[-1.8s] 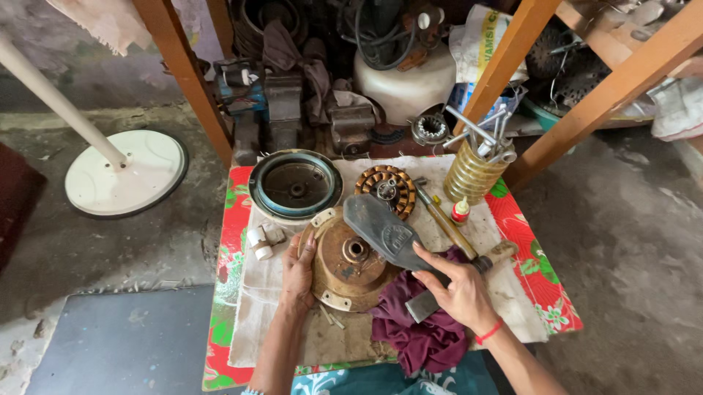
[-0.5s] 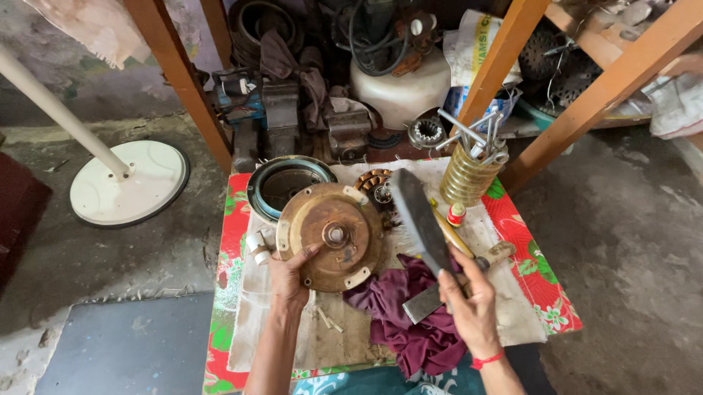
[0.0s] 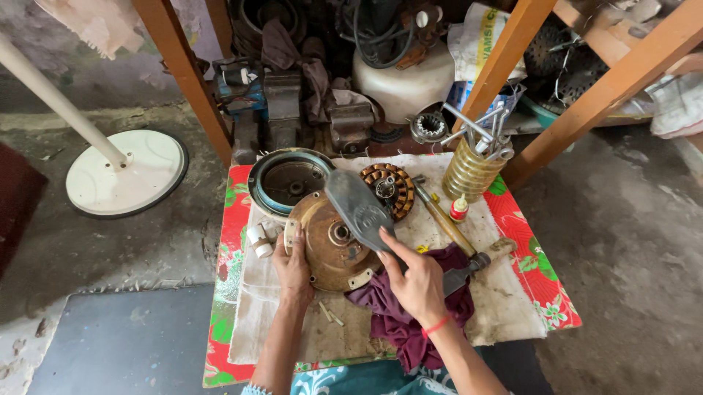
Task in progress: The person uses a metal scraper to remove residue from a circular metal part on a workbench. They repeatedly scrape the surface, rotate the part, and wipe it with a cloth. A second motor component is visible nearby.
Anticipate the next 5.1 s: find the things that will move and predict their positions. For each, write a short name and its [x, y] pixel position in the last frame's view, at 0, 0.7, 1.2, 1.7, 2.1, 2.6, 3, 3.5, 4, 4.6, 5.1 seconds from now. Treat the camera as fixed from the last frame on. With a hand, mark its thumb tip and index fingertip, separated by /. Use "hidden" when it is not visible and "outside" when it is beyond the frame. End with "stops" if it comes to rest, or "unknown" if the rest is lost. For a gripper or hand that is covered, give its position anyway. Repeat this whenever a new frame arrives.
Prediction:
dark grey wire brush: [362, 213] [361, 221] [368, 230] [370, 239] [389, 236] [516, 254] [494, 218] [489, 209] stops
flat metal scraper with pale handle: [464, 274] [464, 274] [464, 274] [464, 274] [464, 274] [464, 274] [464, 274] [452, 282] [470, 285] [426, 280] [424, 281]
left hand: [297, 230]/[302, 224] [299, 234]/[303, 225] [298, 234]/[302, 225] [295, 233]/[304, 227] [300, 236]/[305, 227] [300, 234]/[305, 225] [299, 235]/[304, 226] [316, 236]/[306, 226] [318, 237]/[306, 225] [347, 256]/[304, 221] [368, 272]/[322, 218]
right hand: [380, 252]/[381, 229] [382, 265]/[384, 241] [388, 274]/[389, 248] [392, 286]/[392, 259] [416, 279]/[421, 253] [505, 290]/[524, 281] [480, 237]/[498, 224] [461, 287]/[453, 265] [463, 295]/[460, 268] [403, 274]/[395, 249] [398, 271]/[389, 249]

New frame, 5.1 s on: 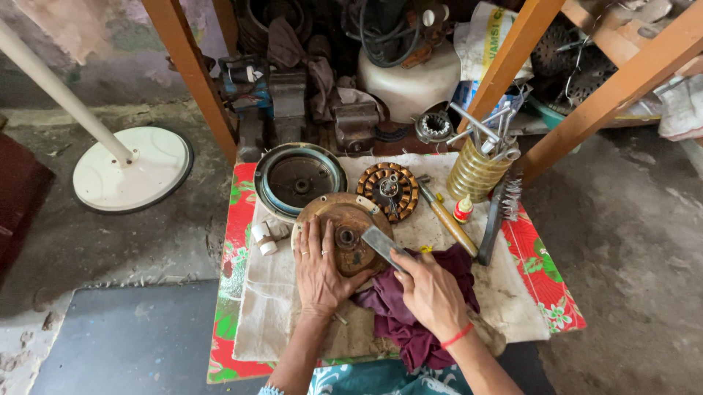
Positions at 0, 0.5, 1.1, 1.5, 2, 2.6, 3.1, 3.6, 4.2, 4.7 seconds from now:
rusty round metal motor cover: [343, 240] [339, 246] [340, 242] [341, 240] [344, 240] [345, 242] [348, 241] [358, 245] [378, 241] [375, 242]
flat metal scraper with pale handle: [428, 283] [415, 281] [415, 281] [415, 281] [415, 281] [415, 281] [415, 281] [429, 282] [452, 276] [470, 292]
copper-wound motor stator with shaft: [388, 191] [388, 191] [382, 190] [377, 171] [307, 163] [288, 178] stops
left hand: [372, 273]/[326, 218] [305, 242]/[275, 229] [292, 244]/[286, 232] [295, 240]/[288, 228] [301, 238]/[292, 223] [303, 239]/[293, 224] [306, 239]/[297, 222] [314, 233]/[314, 221] [399, 253]/[378, 229] [396, 263]/[362, 223]
right hand: [402, 273]/[393, 250] [403, 219]/[411, 199] [381, 174]/[387, 174] [379, 147]/[386, 148] [309, 134]/[317, 135] [283, 153]/[293, 152] [317, 174]/[329, 145] [416, 280]/[423, 253] [437, 257]/[439, 238] [427, 265]/[427, 254]

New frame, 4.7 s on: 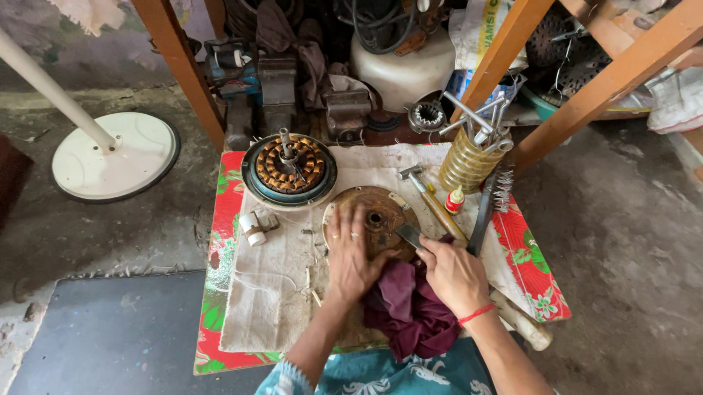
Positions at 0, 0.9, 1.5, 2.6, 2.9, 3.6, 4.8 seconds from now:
flat metal scraper with pale handle: [466, 279] [456, 279] [454, 251] [462, 251] [456, 267] [453, 256] [453, 256]
left hand: [391, 248]/[358, 207] [395, 252]/[343, 202] stops
right hand: [423, 250]/[422, 239] [415, 246]/[416, 241] [411, 228]/[413, 225] [417, 235]/[416, 227] [415, 238]/[415, 227] [411, 229]/[411, 221] [416, 236]/[417, 222]

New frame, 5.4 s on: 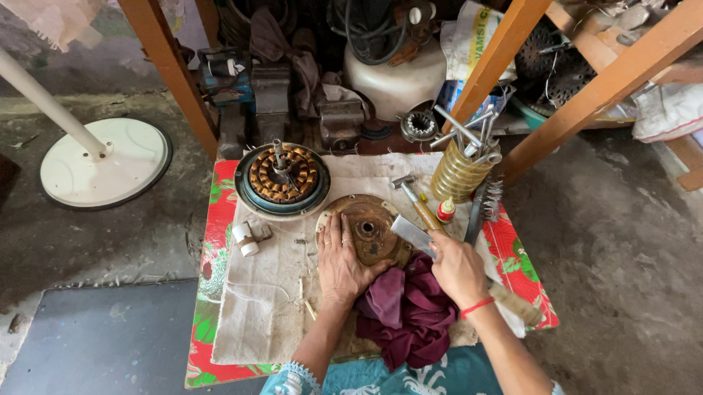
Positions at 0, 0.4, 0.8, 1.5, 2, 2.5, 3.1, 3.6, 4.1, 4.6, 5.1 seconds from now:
flat metal scraper with pale handle: [461, 267] [471, 272] [468, 258] [471, 272] [454, 259] [459, 269] [460, 260] [459, 267] [455, 265] [453, 258] [449, 256]
right hand: [440, 250]/[432, 229] [423, 250]/[416, 233] [410, 245]/[416, 243] [418, 243]/[420, 227] [400, 237]/[400, 225] [404, 243]/[403, 231] [406, 241]/[406, 230] [405, 244]/[404, 233] [401, 238]/[403, 228] [401, 235]/[401, 223] [395, 233]/[397, 222]

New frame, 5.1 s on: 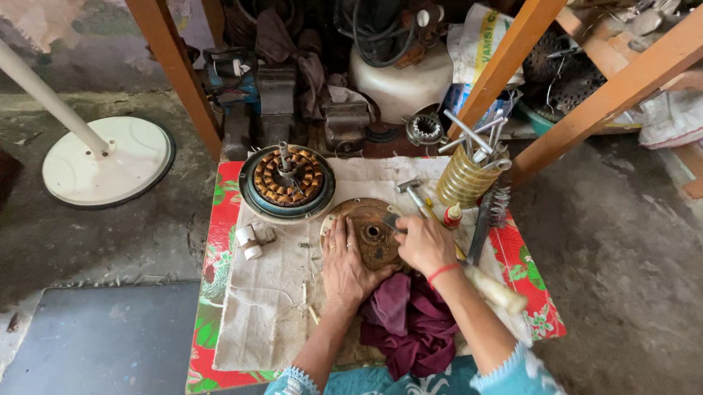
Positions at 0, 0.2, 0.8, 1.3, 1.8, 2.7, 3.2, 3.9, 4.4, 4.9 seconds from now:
flat metal scraper with pale handle: [454, 260] [460, 279] [449, 259] [451, 253] [451, 254] [459, 275] [465, 301] [469, 290] [467, 283] [458, 267]
right hand: [399, 237]/[400, 226] [404, 251]/[404, 238] [395, 234]/[394, 222] [398, 232]/[397, 219] [398, 231]/[398, 219] [403, 248]/[402, 233] [415, 269]/[412, 253] [419, 256]/[419, 244] [415, 250]/[416, 239] [411, 236]/[411, 226]

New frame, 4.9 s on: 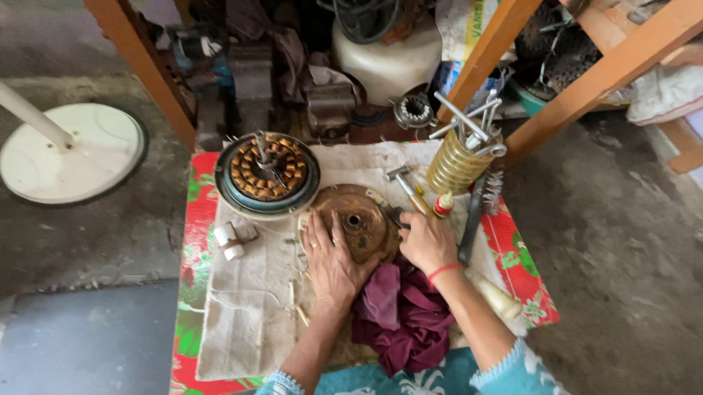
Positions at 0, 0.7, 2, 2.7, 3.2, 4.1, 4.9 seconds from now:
rusty round metal motor cover: [348, 228] [349, 230] [351, 231] [354, 233] [360, 241] [358, 237] [356, 236]
flat metal scraper with pale handle: [453, 261] [458, 275] [427, 243] [426, 242] [431, 238] [434, 241] [452, 272]
left hand: [382, 256]/[331, 211] [381, 255]/[329, 210] [385, 252]/[329, 213] [319, 225]/[296, 222] [327, 234]/[339, 232] [363, 270]/[320, 251] [384, 266]/[332, 214]
right hand: [404, 230]/[404, 220] [407, 242]/[408, 227] [403, 224]/[405, 206] [405, 225]/[409, 206] [408, 220]/[419, 203] [409, 223]/[423, 208] [396, 244]/[393, 229]

